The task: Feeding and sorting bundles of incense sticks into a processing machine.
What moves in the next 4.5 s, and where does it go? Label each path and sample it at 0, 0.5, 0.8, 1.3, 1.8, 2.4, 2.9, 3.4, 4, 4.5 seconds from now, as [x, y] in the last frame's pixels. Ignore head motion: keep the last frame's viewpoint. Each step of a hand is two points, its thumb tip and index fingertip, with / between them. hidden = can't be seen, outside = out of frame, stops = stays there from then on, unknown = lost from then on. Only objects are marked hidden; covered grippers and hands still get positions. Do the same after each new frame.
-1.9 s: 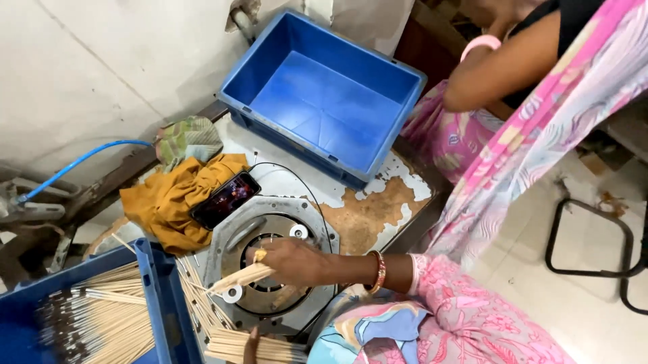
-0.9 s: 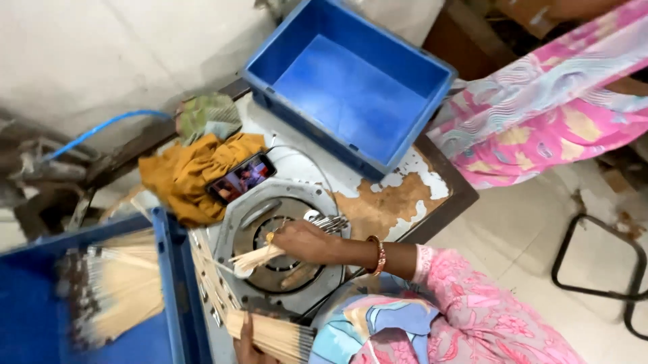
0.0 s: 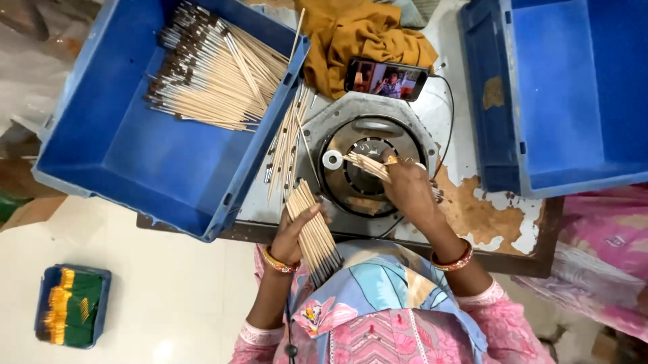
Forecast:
bundle of wooden brush sticks: [390, 175] [387, 190] [386, 194] [386, 196] [565, 139] [563, 147] stops
thick bundle of wooden brush sticks: [314, 233] [327, 229] [330, 232] [333, 235] [316, 230] [332, 228] [307, 230] [311, 229] [312, 226] [306, 230]
bundle of wooden brush sticks: hidden hidden hidden hidden hidden hidden [428, 176] [394, 158] [427, 154] [387, 166]
left hand: [315, 211]/[315, 201] [339, 219]/[334, 204] [346, 229]/[338, 210] [350, 231]/[341, 213] [325, 217]/[321, 203] [351, 227]/[345, 206] [310, 213]/[311, 206] [328, 223]/[319, 204] [327, 215]/[319, 207] [311, 219]/[310, 210]
right hand: [387, 177]/[386, 159] [365, 193]/[371, 197] [364, 199]/[373, 200] [368, 204]/[371, 205] [557, 145]/[563, 141] [404, 186]/[404, 175] [424, 170]/[418, 170] [377, 174]/[370, 175] [415, 175]/[410, 179] [384, 171]/[384, 164]

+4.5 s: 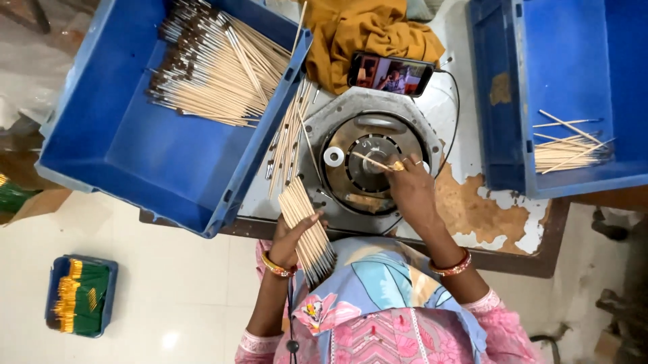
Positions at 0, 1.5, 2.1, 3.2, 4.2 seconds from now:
thick bundle of wooden brush sticks: [307, 231] [309, 221] [320, 229] [315, 225] [312, 230]
bundle of wooden brush sticks: [390, 168] [404, 164] [348, 211] [394, 160] [383, 169]
left hand: [312, 220]/[311, 210] [323, 210]/[318, 202] [336, 230]/[334, 210] [318, 205]/[319, 199] [314, 210]/[316, 204]
right hand: [387, 172]/[387, 165] [403, 182]/[400, 179] [359, 215]/[359, 206] [408, 169]/[405, 165] [393, 172]/[391, 157]

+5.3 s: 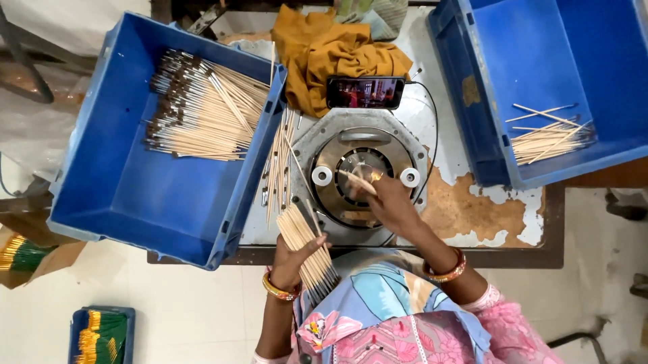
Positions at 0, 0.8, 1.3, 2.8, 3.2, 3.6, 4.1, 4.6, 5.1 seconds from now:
bundle of wooden brush sticks: [369, 187] [366, 182] [370, 181] [388, 195] [368, 183] [376, 206] [367, 183] [371, 178] [345, 227]
left hand: [321, 241]/[315, 230] [324, 242]/[318, 228] [311, 226]/[311, 219] [327, 236]/[324, 224] [319, 241]/[315, 230] [330, 238]/[326, 227] [318, 239]/[316, 229] [314, 227]/[313, 219] [329, 245]/[326, 228]
right hand: [366, 198]/[359, 186] [368, 195]/[361, 188] [389, 186]/[379, 170] [383, 206]/[378, 193] [378, 185]/[370, 169] [375, 214]/[369, 202] [372, 191]/[364, 176] [386, 185]/[378, 170] [353, 231]/[352, 220]

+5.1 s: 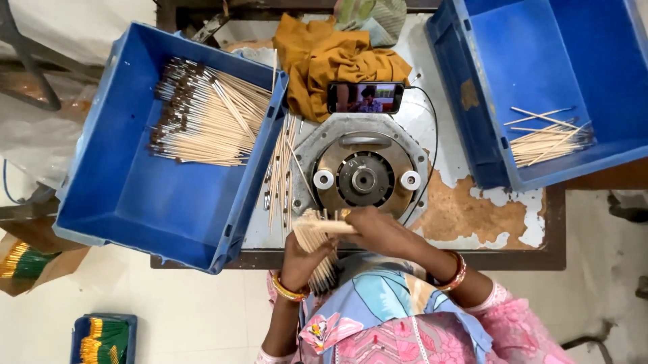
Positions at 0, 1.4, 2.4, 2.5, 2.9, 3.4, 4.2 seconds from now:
bundle of wooden brush sticks: [344, 227] [365, 185] [360, 198] [345, 227] [368, 186] [348, 227] [369, 185]
left hand: [329, 245]/[326, 228] [314, 239]/[314, 230] [326, 242]/[322, 230] [333, 245]/[329, 230] [314, 233]/[315, 226] [333, 244]/[328, 226] [326, 240]/[320, 228]
right hand: [353, 231]/[351, 220] [375, 187]/[368, 175] [358, 208]/[353, 188] [350, 231]/[352, 219] [381, 187]/[375, 172] [354, 231]/[351, 218] [380, 189]/[373, 173]

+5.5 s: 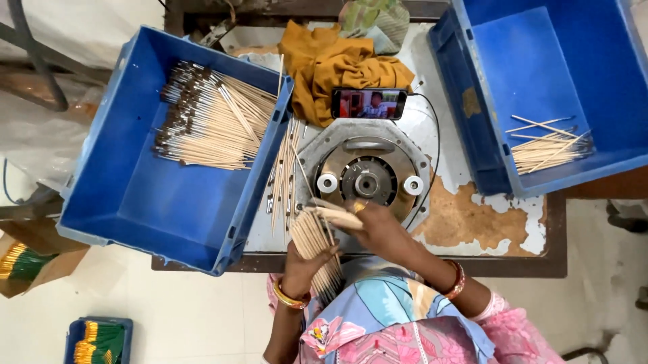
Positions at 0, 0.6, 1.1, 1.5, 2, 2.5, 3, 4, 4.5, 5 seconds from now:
thick bundle of wooden brush sticks: [317, 255] [315, 254] [311, 250] [314, 256] [318, 249] [318, 254] [316, 253] [311, 259] [313, 242] [315, 248]
bundle of wooden brush sticks: [350, 220] [369, 185] [394, 191] [365, 189] [382, 182] [355, 214] [370, 190] [371, 191] [387, 188] [381, 193]
left hand: [329, 249]/[324, 230] [317, 241]/[318, 233] [324, 236]/[321, 229] [318, 242]/[318, 233] [324, 234]/[322, 228] [331, 246]/[326, 231] [319, 240]/[321, 232] [322, 246]/[319, 239] [323, 233]/[321, 228] [328, 242]/[323, 234]
right hand: [349, 228]/[346, 212] [379, 193]/[372, 175] [381, 201]/[378, 188] [377, 195]/[366, 179] [388, 191]/[380, 179] [348, 220]/[347, 203] [378, 193]/[373, 175] [378, 197]/[371, 178] [388, 202]/[379, 181] [369, 202]/[372, 197]

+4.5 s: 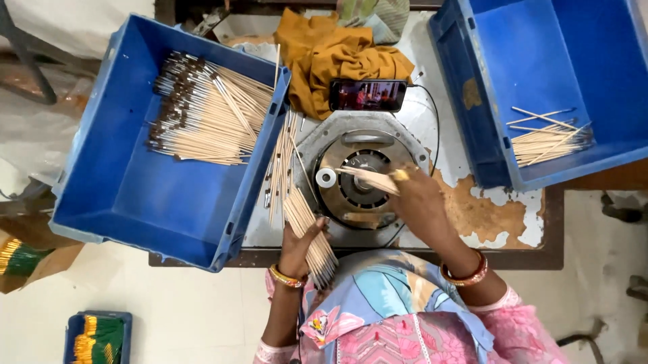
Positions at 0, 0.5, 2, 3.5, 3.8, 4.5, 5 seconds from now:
thick bundle of wooden brush sticks: [311, 238] [313, 243] [328, 248] [207, 188] stops
bundle of wooden brush sticks: [385, 183] [378, 188] [377, 216] [322, 244] [349, 235] [356, 234] [359, 234]
left hand: [321, 229]/[319, 223] [326, 237]/[321, 229] [348, 249]/[341, 239] [324, 251]/[331, 219] [336, 248]/[343, 228] [361, 250]/[366, 244] [359, 250]/[367, 243]
right hand: [386, 197]/[377, 177] [366, 198]/[370, 192] [357, 223]/[363, 223] [360, 244]/[357, 240] [352, 249]/[339, 224] [358, 240]/[365, 238] [362, 235]/[359, 230]

